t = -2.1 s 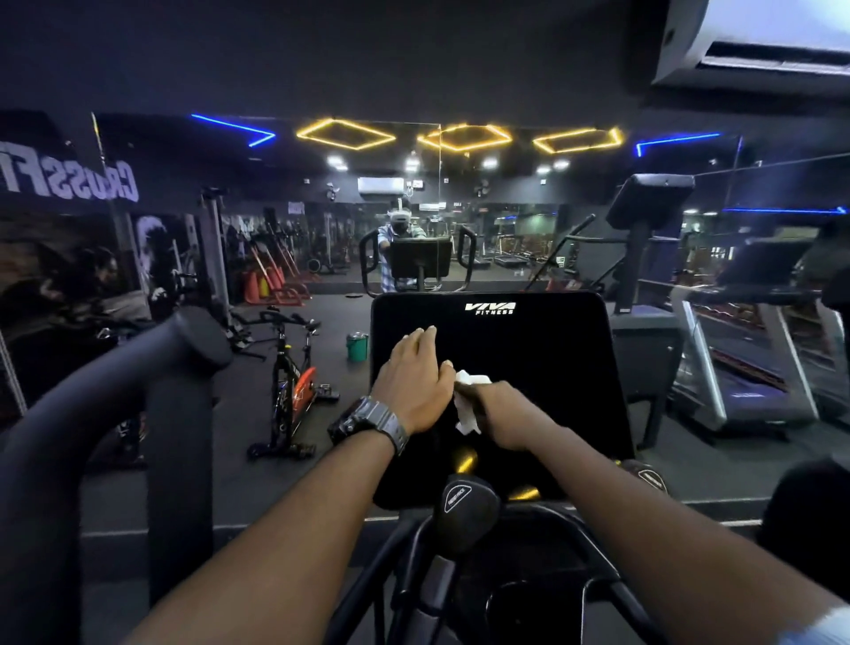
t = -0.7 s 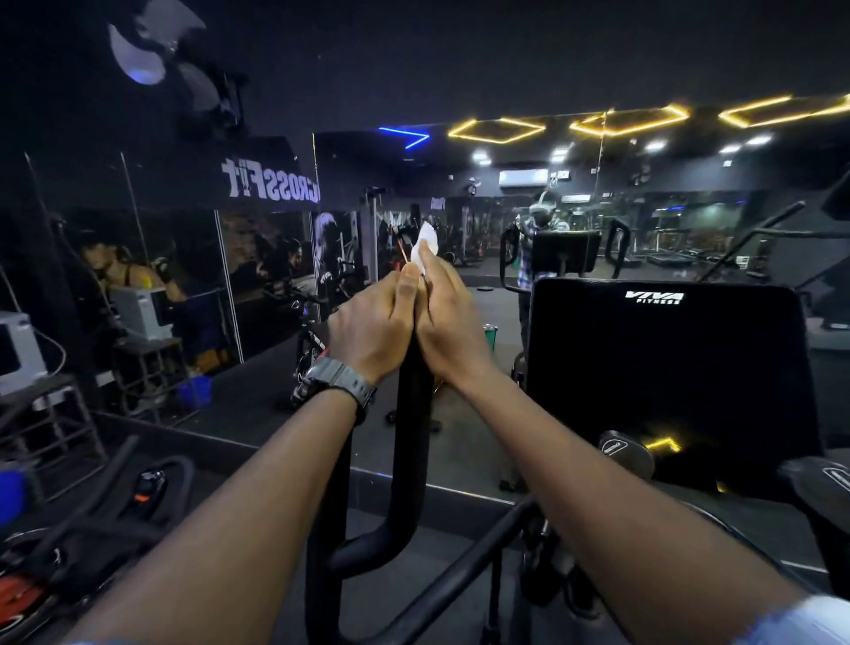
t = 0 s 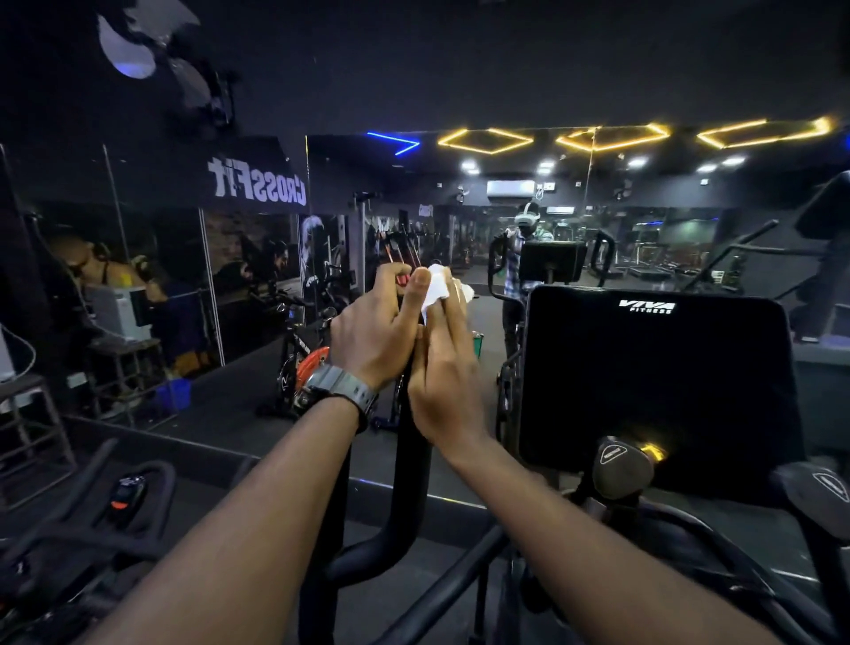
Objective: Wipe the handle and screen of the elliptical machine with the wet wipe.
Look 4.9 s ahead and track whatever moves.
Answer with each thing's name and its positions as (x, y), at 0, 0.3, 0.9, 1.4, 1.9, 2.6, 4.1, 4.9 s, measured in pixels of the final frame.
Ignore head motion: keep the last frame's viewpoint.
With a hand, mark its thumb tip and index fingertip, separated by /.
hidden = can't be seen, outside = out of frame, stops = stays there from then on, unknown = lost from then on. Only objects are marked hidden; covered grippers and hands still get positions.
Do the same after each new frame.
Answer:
white wet wipe: (440, 286) (422, 262) (422, 332) (417, 342) (450, 371) (392, 399) (346, 570) (416, 329)
left hand: (428, 274)/(411, 271) (423, 278)/(409, 272) (399, 259)/(418, 282) (400, 268)/(412, 321) (406, 280)/(408, 297) (414, 300)/(411, 300) (307, 555)/(311, 522) (321, 422)/(323, 400)
right hand: (425, 325)/(431, 287) (418, 280)/(413, 262) (409, 400)/(383, 370) (400, 424)/(404, 386) (416, 398)/(433, 360) (471, 336)/(409, 394) (426, 519)/(347, 521) (364, 392)/(391, 330)

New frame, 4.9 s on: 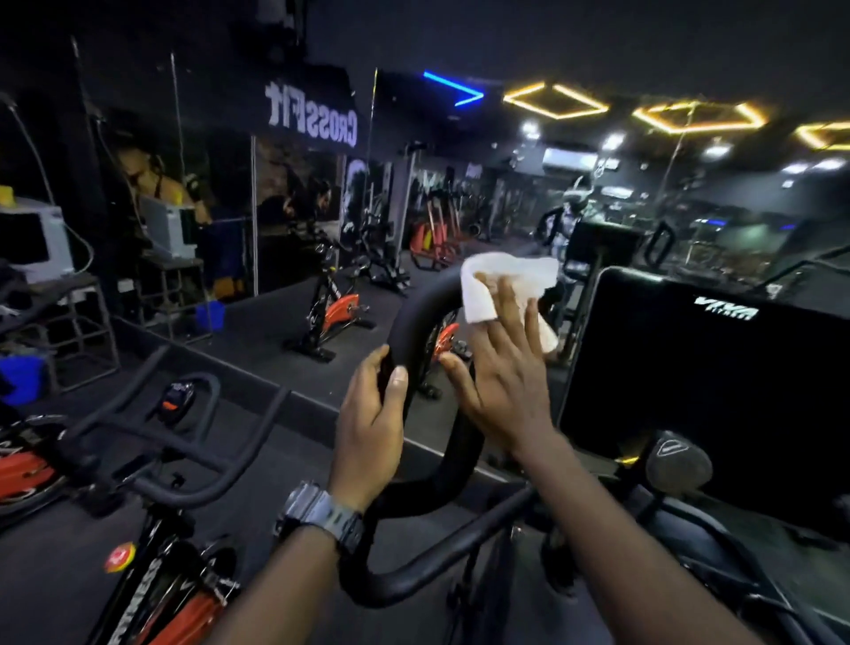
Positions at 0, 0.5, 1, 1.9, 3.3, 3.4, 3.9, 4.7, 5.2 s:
white wet wipe: (506, 290) (401, 332) (406, 306) (416, 338) (447, 299) (443, 302) (425, 365) (383, 440) (373, 388)
left hand: (400, 365)/(398, 344) (297, 334)/(329, 324) (278, 359)/(329, 354) (377, 321)/(396, 315) (363, 360)/(396, 346) (359, 353)/(390, 346) (344, 348)/(370, 340) (350, 388)/(400, 395) (305, 386)/(362, 387)
right hand: (445, 343)/(476, 287) (353, 404)/(382, 385) (362, 376)/(394, 352) (376, 406)/(380, 388) (472, 316)/(476, 291) (453, 329)/(463, 305) (403, 335)/(403, 336) (364, 441)/(411, 405) (365, 454)/(357, 406)

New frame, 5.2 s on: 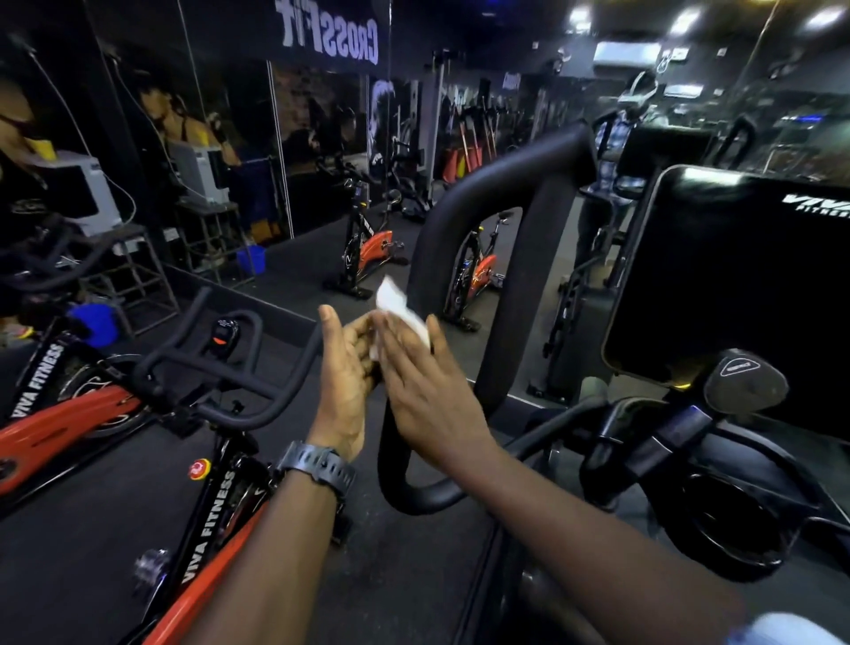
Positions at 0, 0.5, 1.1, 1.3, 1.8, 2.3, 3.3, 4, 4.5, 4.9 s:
white wet wipe: (400, 311) (500, 225) (485, 254) (449, 359) (390, 348) (388, 463) (457, 474) (412, 518) (453, 485) (483, 462)
left hand: (327, 308)/(388, 310) (363, 335)/(407, 333) (376, 366)/(411, 352) (373, 369)/(413, 359) (298, 396)/(338, 382) (382, 378)/(404, 383) (390, 436)/(389, 416) (378, 433)/(394, 419) (408, 475)/(383, 443) (463, 528)/(452, 498)
right hand: (396, 377)/(384, 331) (494, 298)/(515, 251) (485, 305)/(491, 261) (468, 403)/(448, 371) (375, 404)/(365, 350) (396, 509)/(392, 496) (443, 522)/(444, 467) (420, 519)/(419, 492) (467, 473)/(467, 477) (452, 474)/(454, 483)

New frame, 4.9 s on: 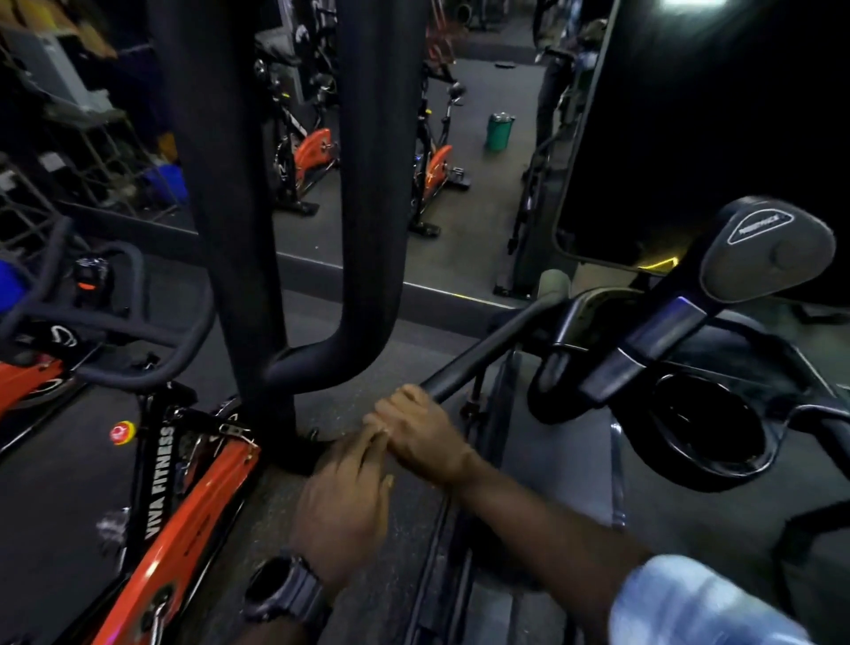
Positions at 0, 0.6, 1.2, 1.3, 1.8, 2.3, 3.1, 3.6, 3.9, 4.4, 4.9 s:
white wet wipe: (417, 392) (464, 347) (508, 309) (459, 350) (410, 401) (345, 469) (308, 400) (293, 436) (215, 258) (275, 358) (123, 72)
left hand: (388, 481)/(377, 443) (430, 422)/(410, 377) (431, 382)/(433, 386) (428, 378)/(432, 388) (426, 396)/(417, 389) (310, 464)/(306, 461) (221, 402)/(243, 368) (171, 370)/(265, 356) (146, 374)/(254, 360) (128, 308)/(252, 320) (40, 254)/(208, 230)
right hand: (377, 414)/(381, 423) (479, 351)/(478, 350) (520, 317)/(512, 317) (469, 365)/(466, 351) (489, 348)/(485, 340) (303, 476)/(311, 476) (310, 390)/(301, 353) (273, 456)/(273, 388) (164, 389)/(220, 302) (291, 407)/(277, 340) (175, 65)/(215, 23)

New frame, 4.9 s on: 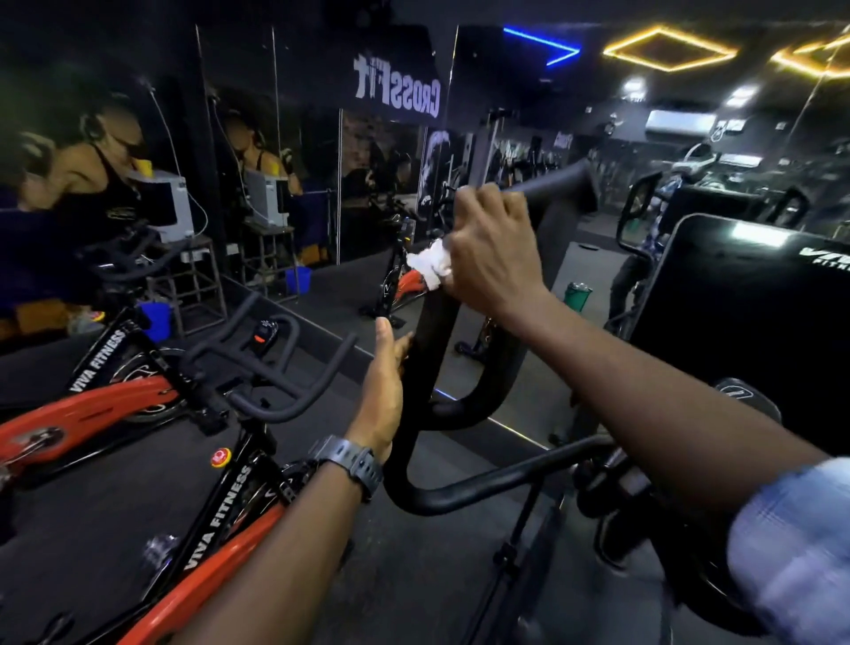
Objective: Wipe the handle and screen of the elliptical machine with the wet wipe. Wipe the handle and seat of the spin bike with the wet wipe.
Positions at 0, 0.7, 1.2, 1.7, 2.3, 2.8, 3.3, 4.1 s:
white wet wipe: (430, 263) (355, 337) (292, 402) (293, 416) (262, 416) (236, 414) (250, 410) (236, 406)
left hand: (381, 322)/(426, 327) (321, 313)/(378, 332) (184, 355)/(227, 368) (232, 377)/(258, 386) (163, 379)/(196, 386) (208, 368)/(231, 379) (224, 370)/(239, 380) (223, 364)/(245, 374)
right hand: (453, 266)/(470, 253) (368, 350)/(369, 339) (307, 403)/(301, 388) (293, 411)/(301, 406) (250, 409)/(263, 410) (243, 418)/(248, 414) (242, 419)/(257, 407) (221, 424)/(247, 387)

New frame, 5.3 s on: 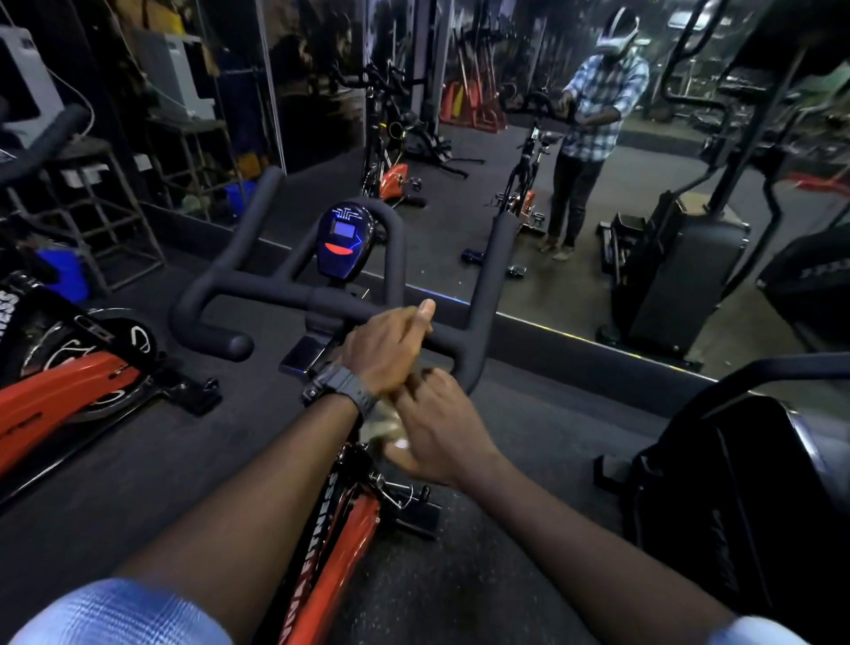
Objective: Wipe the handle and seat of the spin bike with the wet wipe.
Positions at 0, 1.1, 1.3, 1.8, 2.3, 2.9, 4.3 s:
white wet wipe: (386, 426) (443, 375) (453, 365) (439, 356) (441, 361) (450, 338) hidden
left hand: (431, 301)/(428, 334) (397, 292)/(407, 324) (405, 293)/(397, 316) (397, 310)/(400, 312) (420, 313)/(410, 316) (424, 315)/(412, 325) (442, 295)/(425, 301)
right hand: (384, 435)/(396, 397) (433, 309)/(431, 302) (404, 293)/(407, 272) (447, 338)/(451, 306) (458, 332)/(463, 293) (444, 355)/(469, 309) (465, 308)/(453, 300)

